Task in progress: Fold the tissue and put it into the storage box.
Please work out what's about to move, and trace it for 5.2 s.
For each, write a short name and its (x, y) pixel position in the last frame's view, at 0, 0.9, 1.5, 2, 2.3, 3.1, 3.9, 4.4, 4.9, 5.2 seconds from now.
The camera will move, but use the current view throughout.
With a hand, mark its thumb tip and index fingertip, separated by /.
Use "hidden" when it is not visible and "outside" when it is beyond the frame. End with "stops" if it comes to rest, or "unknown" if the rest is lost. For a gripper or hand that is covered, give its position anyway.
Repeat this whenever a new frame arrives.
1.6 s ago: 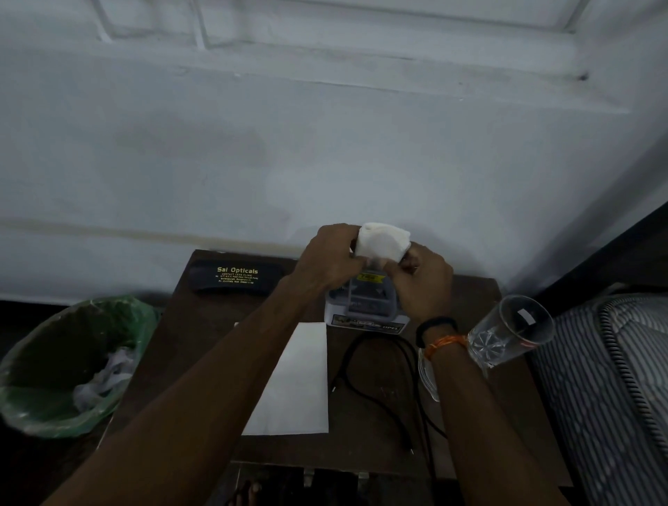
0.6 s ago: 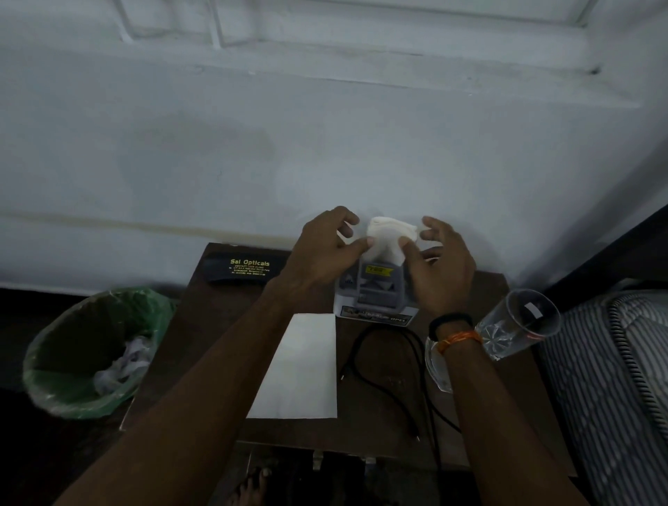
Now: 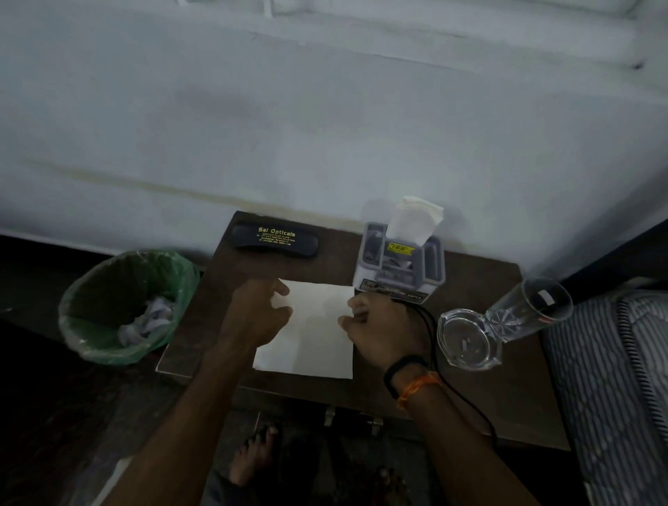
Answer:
white tissue stack: (309, 329) (304, 323) (325, 295) (359, 304) (370, 295) (385, 294) (383, 286) (366, 311) (371, 273) (399, 243)
left hand: (290, 309)/(285, 290) (291, 323)/(286, 295) (294, 263)/(271, 261) (336, 295)/(345, 264) (343, 294)/(352, 263) (343, 284)/(351, 287) (357, 302)/(349, 261) (371, 308)/(377, 289) (372, 273)/(372, 247) (381, 272)/(375, 260)
right hand: (341, 318)/(346, 305) (308, 315)/(326, 307) (344, 304)/(344, 285) (375, 315)/(376, 286) (380, 310)/(381, 282) (413, 294)/(419, 297) (414, 289)/(422, 268) (413, 283)/(416, 279) (377, 300)/(379, 283) (401, 272)/(405, 279)

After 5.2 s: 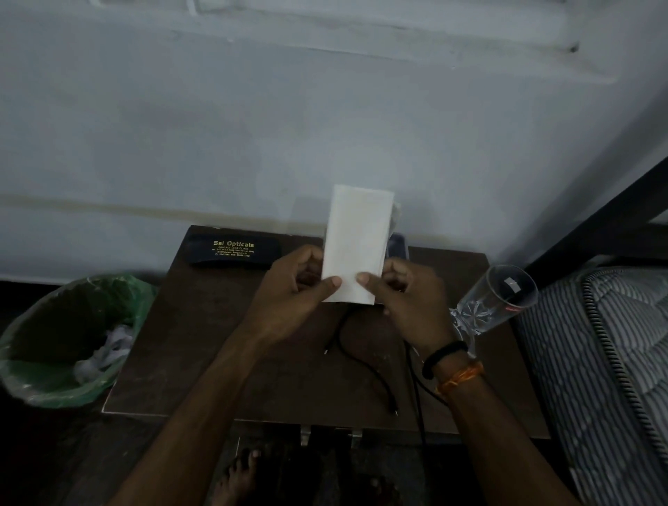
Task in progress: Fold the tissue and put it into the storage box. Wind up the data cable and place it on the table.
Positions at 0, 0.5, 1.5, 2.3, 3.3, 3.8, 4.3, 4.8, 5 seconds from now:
white tissue stack: (357, 244) (379, 216) (373, 224) (377, 229) (372, 236) (371, 241) (365, 230) stops
gray plastic storage box: (395, 251) (395, 251) (395, 251) (395, 251) (395, 251) (395, 251) (361, 258) stops
left hand: (340, 277)/(335, 264) (360, 241)/(343, 246) (358, 255)/(341, 251) (367, 253)/(352, 242) (360, 252)/(347, 243) (345, 275)/(315, 251) (332, 264)/(320, 254) (342, 349)/(321, 326) (349, 342)/(330, 326)
right hand: (361, 274)/(367, 281) (387, 247)/(388, 255) (372, 258)/(381, 256) (380, 262)/(385, 255) (381, 249)/(389, 260) (391, 261)/(406, 255) (384, 274)/(392, 258) (415, 333)/(408, 330) (406, 383)/(405, 377)

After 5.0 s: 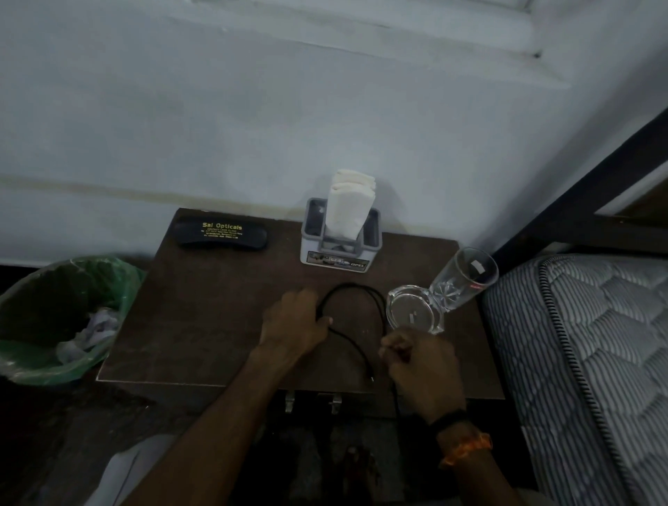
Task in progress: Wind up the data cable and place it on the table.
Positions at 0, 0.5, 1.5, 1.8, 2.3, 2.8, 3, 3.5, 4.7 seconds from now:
black data cable: (362, 316) (356, 301) (327, 261) (267, 251) (284, 298) (252, 243) (251, 241) (228, 229) (210, 259)
left hand: (332, 317)/(315, 303) (315, 306)/(316, 299) (245, 215)/(269, 208) (64, 190)/(95, 181) (296, 249)/(306, 267) (177, 197)/(187, 219) (168, 199)/(178, 222) (89, 191)/(106, 214) (231, 215)/(253, 252)
right hand: (383, 351)/(381, 346) (370, 317)/(368, 305) (332, 275)/(330, 292) (337, 282)/(338, 304) (312, 243)/(302, 275) (339, 247)/(342, 281) (365, 247)/(348, 257) (388, 262)/(375, 268) (286, 262)/(278, 253)

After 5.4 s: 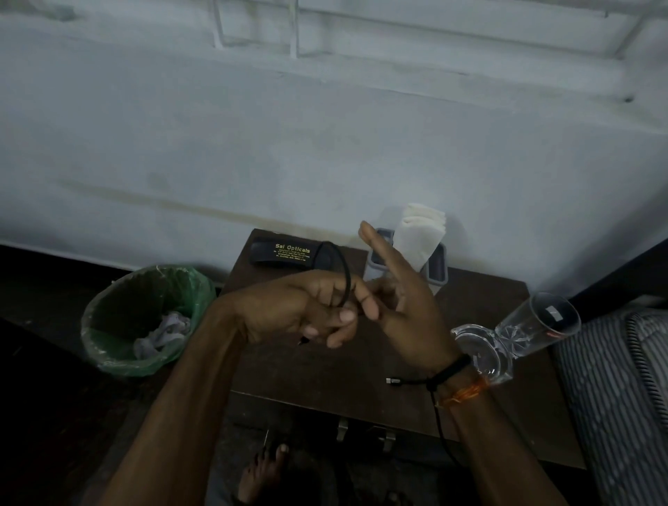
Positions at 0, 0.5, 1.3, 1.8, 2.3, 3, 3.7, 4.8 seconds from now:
black data cable: (347, 285) (364, 287) (345, 283) (377, 287) (373, 293) (353, 277) (387, 300) (383, 286)
left hand: (354, 312)/(371, 318) (366, 285)/(385, 295) (355, 267)/(350, 245) (371, 277)/(388, 290) (373, 289)/(390, 299) (357, 272)/(366, 253) (383, 308)/(402, 305) (380, 283)/(392, 293)
right hand: (356, 302)/(365, 229) (375, 265)/(363, 265) (358, 300)/(360, 312) (396, 278)/(392, 277) (415, 265)/(405, 266) (365, 305)/(363, 326) (411, 278)/(406, 281) (406, 283)/(405, 296)

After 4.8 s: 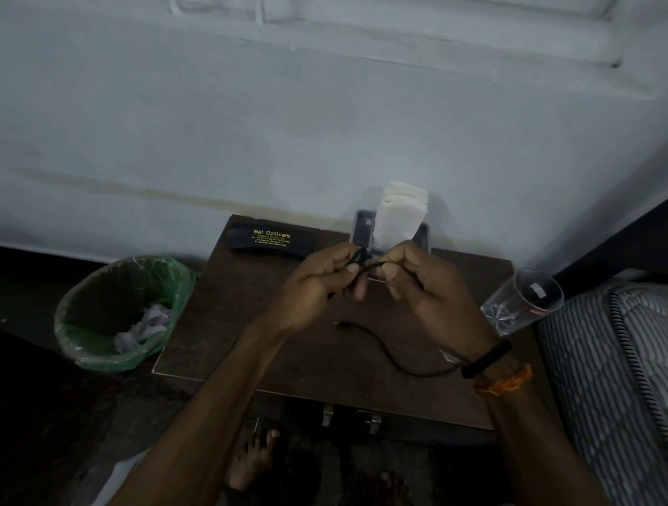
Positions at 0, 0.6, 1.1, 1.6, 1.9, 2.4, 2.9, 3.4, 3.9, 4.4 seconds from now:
black data cable: (361, 268) (342, 256) (353, 267) (362, 273) (342, 265) (355, 264) (336, 267) (331, 261) (348, 273) (366, 298)
left hand: (358, 265)/(371, 275) (349, 255)/(360, 244) (353, 267)/(363, 270) (361, 264)/(379, 277) (344, 250)/(363, 251) (356, 270)/(367, 275) (329, 259)/(346, 253) (326, 247)/(343, 242) (351, 268)/(361, 268) (381, 289)/(387, 304)
right hand: (384, 264)/(384, 277) (352, 296)/(349, 314) (396, 249)/(393, 269) (392, 265)/(389, 291) (356, 312)/(350, 309) (351, 295)/(350, 312) (377, 312)/(370, 304) (362, 312)/(359, 313) (351, 305)/(349, 309) (382, 277)/(380, 272)

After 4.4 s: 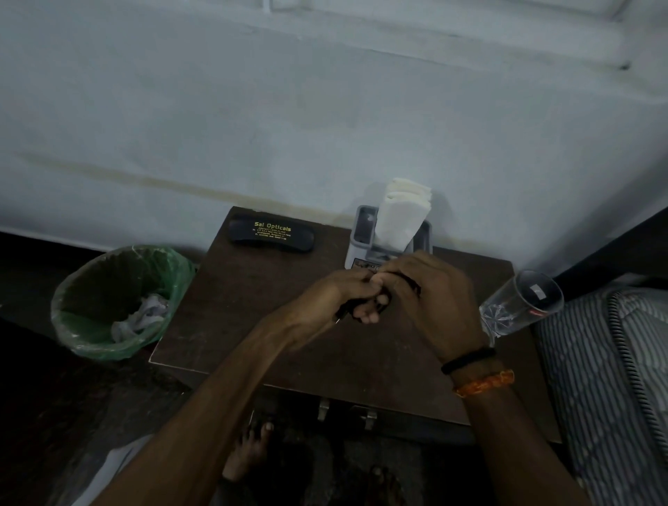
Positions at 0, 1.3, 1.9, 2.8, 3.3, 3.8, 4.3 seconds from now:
black data cable: (366, 293) (374, 274) (376, 277) (376, 276) (370, 271) (363, 274) (385, 280)
left hand: (381, 285)/(387, 301) (374, 273)/(377, 245) (368, 271)/(368, 240) (368, 272)/(363, 246) (364, 275)/(361, 253) (356, 269)/(352, 244) (372, 277)/(372, 253)
right hand: (383, 273)/(381, 268) (388, 268)/(384, 243) (410, 278)/(399, 265) (379, 301)/(372, 259) (363, 297)/(365, 272) (382, 267)/(375, 253) (447, 259)/(445, 249)

